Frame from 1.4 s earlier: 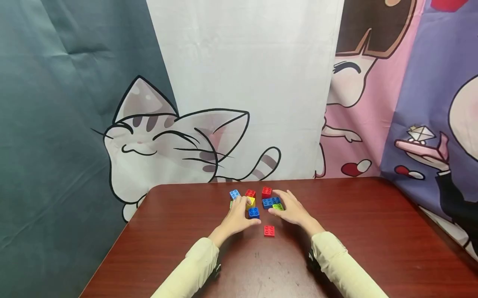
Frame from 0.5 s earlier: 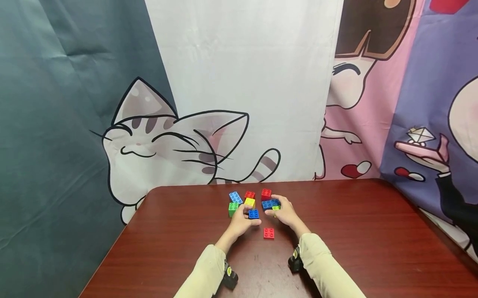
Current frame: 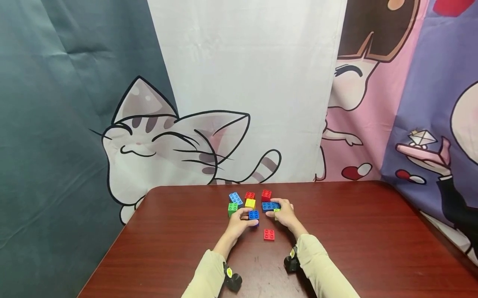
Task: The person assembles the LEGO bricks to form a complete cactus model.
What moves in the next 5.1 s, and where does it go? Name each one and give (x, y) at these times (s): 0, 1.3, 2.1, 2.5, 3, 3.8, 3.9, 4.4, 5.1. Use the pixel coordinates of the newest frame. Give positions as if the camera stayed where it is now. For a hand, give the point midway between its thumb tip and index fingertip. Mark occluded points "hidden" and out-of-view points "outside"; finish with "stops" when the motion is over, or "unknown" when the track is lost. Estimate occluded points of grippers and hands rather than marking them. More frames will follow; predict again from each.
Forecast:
long dark blue LEGO brick: (271, 206) (275, 203) (272, 196) (265, 203) (260, 211) stops
right hand: (269, 207) (273, 202) (269, 195) (261, 202) (257, 207) (255, 210) stops

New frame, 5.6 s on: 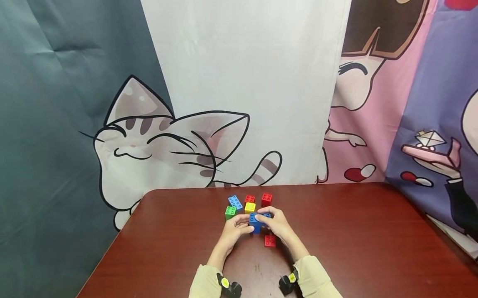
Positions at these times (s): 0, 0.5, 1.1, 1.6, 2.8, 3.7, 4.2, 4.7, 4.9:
right hand: (256, 215) (258, 216) (259, 217) (260, 214) (276, 203) (284, 205) (286, 209) (284, 215) (282, 217)

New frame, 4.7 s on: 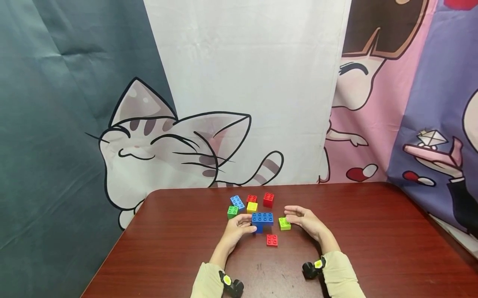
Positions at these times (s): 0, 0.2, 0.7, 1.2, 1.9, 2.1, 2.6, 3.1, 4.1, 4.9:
lime green square LEGO brick: (285, 223) (285, 223) (284, 223) (283, 223) (282, 221) (282, 220) (284, 213) (284, 212) (268, 208) (261, 212)
right hand: (286, 214) (284, 217) (281, 221) (281, 222) (281, 222) (280, 220) (282, 215) (283, 213) (266, 208) (258, 212)

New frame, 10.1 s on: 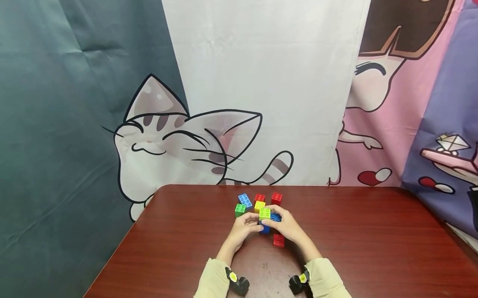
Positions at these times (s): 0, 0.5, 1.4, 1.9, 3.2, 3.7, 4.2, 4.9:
left hand: (262, 223) (262, 223) (261, 220) (258, 215) (244, 200) (246, 202) (247, 203) (244, 198)

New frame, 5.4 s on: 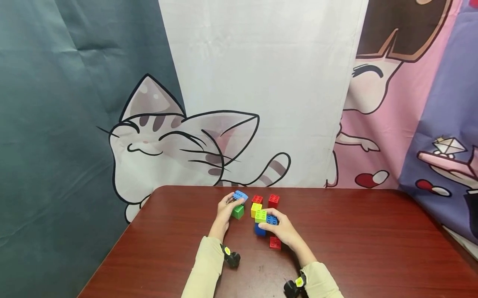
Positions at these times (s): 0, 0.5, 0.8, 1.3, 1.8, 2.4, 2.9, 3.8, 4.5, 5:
long light blue LEGO brick: (240, 196) (241, 197) (235, 195) (231, 192) (234, 193) (233, 192) (242, 200) (250, 204) (252, 209) (253, 209)
left hand: (238, 197) (237, 197) (232, 196) (228, 192) (232, 194) (233, 193) (245, 198) (253, 204) (255, 208) (256, 209)

